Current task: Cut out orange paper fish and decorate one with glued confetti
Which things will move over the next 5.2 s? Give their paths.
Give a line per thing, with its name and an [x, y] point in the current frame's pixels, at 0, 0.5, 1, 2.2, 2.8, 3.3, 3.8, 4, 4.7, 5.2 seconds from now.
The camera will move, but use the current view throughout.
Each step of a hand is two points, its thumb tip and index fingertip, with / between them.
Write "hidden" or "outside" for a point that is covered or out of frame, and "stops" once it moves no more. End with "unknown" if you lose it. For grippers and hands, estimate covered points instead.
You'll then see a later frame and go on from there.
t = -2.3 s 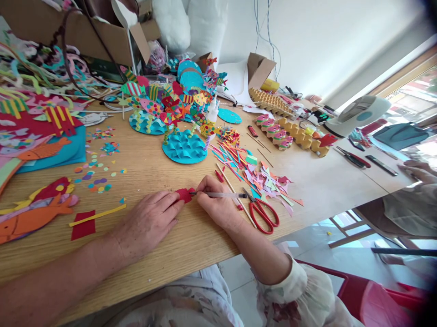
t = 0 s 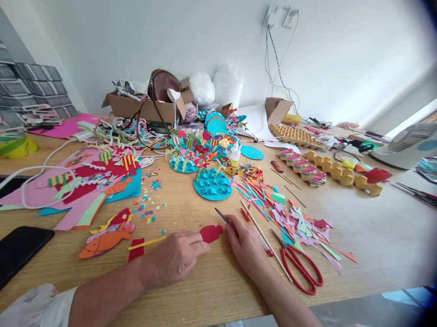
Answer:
clear ballpoint pen: [225, 219] [225, 216] [226, 210] [229, 206] [228, 207] [227, 207] [230, 206] [231, 206] [236, 203] [236, 203]
red paper fish: [210, 233] [210, 232] [211, 232] [210, 230] [208, 233] [208, 233] [208, 206] [204, 200] [187, 193] [186, 192]
left hand: [193, 251]/[209, 255] [200, 243]/[210, 243] [198, 240]/[211, 240] [191, 235]/[210, 230] [193, 213]/[201, 215] [194, 216]/[199, 218] [185, 202]/[189, 199] [188, 199]/[193, 197] [184, 188]/[184, 197] [183, 187]/[185, 196]
right hand: [228, 224]/[221, 219] [229, 221]/[220, 214] [237, 224]/[225, 210] [235, 225]/[223, 217] [223, 230]/[213, 223] [227, 231]/[219, 231] [215, 213]/[213, 216] [211, 206]/[208, 210] [197, 205]/[198, 208] [191, 198]/[195, 209]

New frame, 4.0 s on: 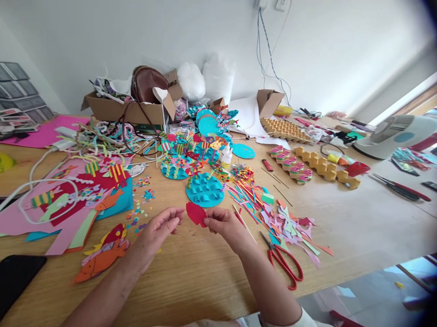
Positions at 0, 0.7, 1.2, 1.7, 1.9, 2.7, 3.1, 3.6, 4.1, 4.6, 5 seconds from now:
red paper fish: [196, 214] [178, 209] [178, 208] [175, 210] [174, 213] [178, 220] [174, 219] [176, 217] [180, 216] [192, 216] [178, 221]
left hand: [180, 217]/[185, 211] [176, 205]/[176, 213] [175, 204]/[177, 212] [175, 202]/[174, 214] [172, 203]/[171, 216] [180, 208]/[176, 220] [177, 207]/[173, 218] [177, 204]/[174, 218] [177, 214]/[177, 223] [184, 225]/[181, 229] [182, 223]/[188, 218]
right hand: [202, 221]/[200, 224] [189, 221]/[191, 222] [183, 216]/[187, 224] [179, 219]/[183, 232] [180, 227]/[186, 239] [181, 212]/[185, 222] [179, 222]/[184, 233] [179, 217]/[186, 228] [186, 216]/[190, 224] [195, 221]/[195, 228] [182, 235]/[183, 237]

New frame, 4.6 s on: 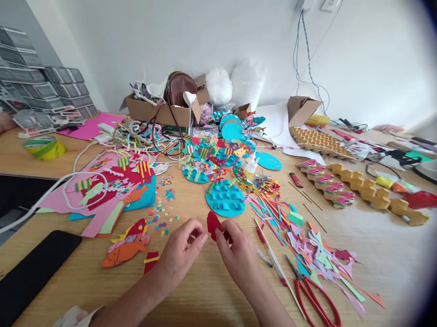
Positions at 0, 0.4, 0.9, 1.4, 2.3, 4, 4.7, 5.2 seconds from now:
red paper fish: [214, 225] [201, 228] [199, 228] [204, 230] [140, 194] [135, 195] stops
orange paper fish: [125, 252] [125, 252] [125, 252] [125, 252] [125, 252] [129, 252] [129, 230] [168, 229]
purple paper fish: hidden hidden hidden hidden hidden hidden [135, 241] [175, 240]
left hand: [207, 233]/[203, 237] [205, 231]/[211, 227] [201, 231]/[210, 220] [193, 223]/[195, 207] [130, 196]/[134, 196] [122, 256]/[133, 247] [134, 237]/[138, 222] [175, 233]/[177, 226]
right hand: [216, 230]/[216, 238] [202, 243]/[204, 245] [199, 244]/[198, 236] [208, 236]/[208, 241] [207, 249]/[205, 253] [207, 249]/[204, 255] [206, 248]/[204, 253] [181, 238]/[183, 233]

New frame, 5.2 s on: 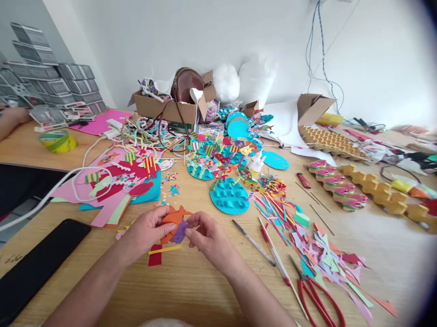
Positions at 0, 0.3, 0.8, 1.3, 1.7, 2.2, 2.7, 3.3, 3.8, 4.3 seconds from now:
orange paper fish: [173, 222] [176, 220] [178, 215] [178, 215] [181, 213] [182, 221] [184, 221] [182, 234] [186, 228] [190, 224]
purple paper fish: [180, 233] [186, 225] [197, 218] [200, 215] [198, 216] [195, 219] [195, 218] [184, 224] [142, 229] [138, 230]
left hand: [179, 226]/[182, 220] [182, 218]/[182, 222] [182, 215]/[180, 205] [181, 211]/[179, 212] [187, 217]/[186, 206] [189, 222]/[191, 217] [187, 229]/[190, 224] [182, 237]/[176, 243] [140, 235]/[141, 233] [133, 234]/[137, 233]
right hand: [185, 231]/[187, 226] [187, 224]/[192, 228] [197, 217]/[201, 221] [201, 215]/[204, 216] [199, 219]/[200, 214] [196, 223]/[198, 224] [197, 223]/[198, 222] [188, 231]/[191, 234] [196, 221]/[198, 228] [199, 218]/[202, 226]

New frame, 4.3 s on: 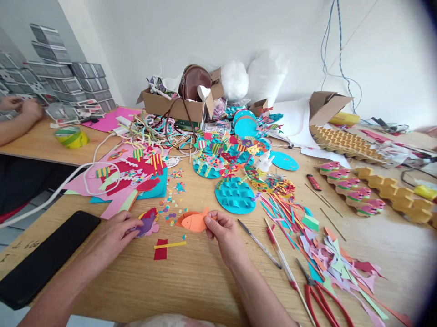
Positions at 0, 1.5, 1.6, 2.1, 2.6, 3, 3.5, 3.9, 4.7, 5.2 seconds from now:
orange paper fish: [196, 222] [211, 207] [212, 205] [215, 206] [224, 201] [226, 201] [228, 207] [215, 213] [228, 204] [216, 202]
orange paper fish: [184, 217] [184, 215] [185, 215] [189, 215] [194, 225] [199, 228] [203, 262] stops
left hand: [139, 228]/[143, 228] [180, 215]/[181, 208] [180, 215]/[182, 207] [183, 214]/[187, 206] [189, 221]/[193, 215] [197, 224]/[199, 219] [208, 240]/[216, 235] [216, 215]/[217, 219] [223, 208]/[220, 204] [220, 202]/[220, 205]
right hand: [204, 216]/[207, 224] [218, 210]/[219, 205] [219, 210]/[220, 206] [220, 209]/[223, 208] [228, 209]/[232, 209] [230, 208]/[233, 209] [229, 213]/[233, 213] [217, 222]/[220, 221] [238, 203]/[238, 208] [228, 209]/[229, 216]

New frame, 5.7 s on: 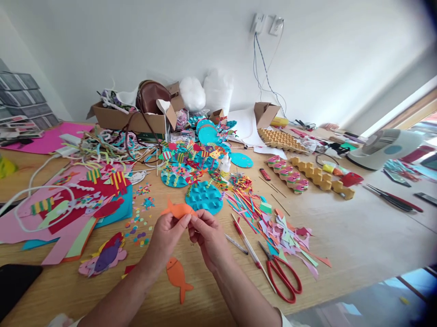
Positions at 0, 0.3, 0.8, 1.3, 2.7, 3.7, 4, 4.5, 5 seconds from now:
orange paper fish: [180, 211] [170, 205] [176, 206] [177, 204] [171, 185] [174, 192] stops
red-handled scissors: [279, 272] [280, 273] [282, 274] [269, 239] [200, 221] [206, 204] [200, 228] [199, 230] [199, 232]
left hand: [192, 214]/[192, 219] [180, 209]/[177, 211] [188, 210]/[185, 215] [186, 209]/[187, 216] [186, 193]/[186, 201] [186, 201]/[184, 208] [183, 198]/[186, 204] [185, 199]/[186, 205] [187, 200]/[188, 207]
right hand: [190, 216]/[193, 224] [250, 250]/[250, 258] [289, 279]/[287, 282] [247, 238]/[248, 241] [189, 211]/[190, 234] [189, 204]/[192, 207] [186, 220]/[189, 239] stops

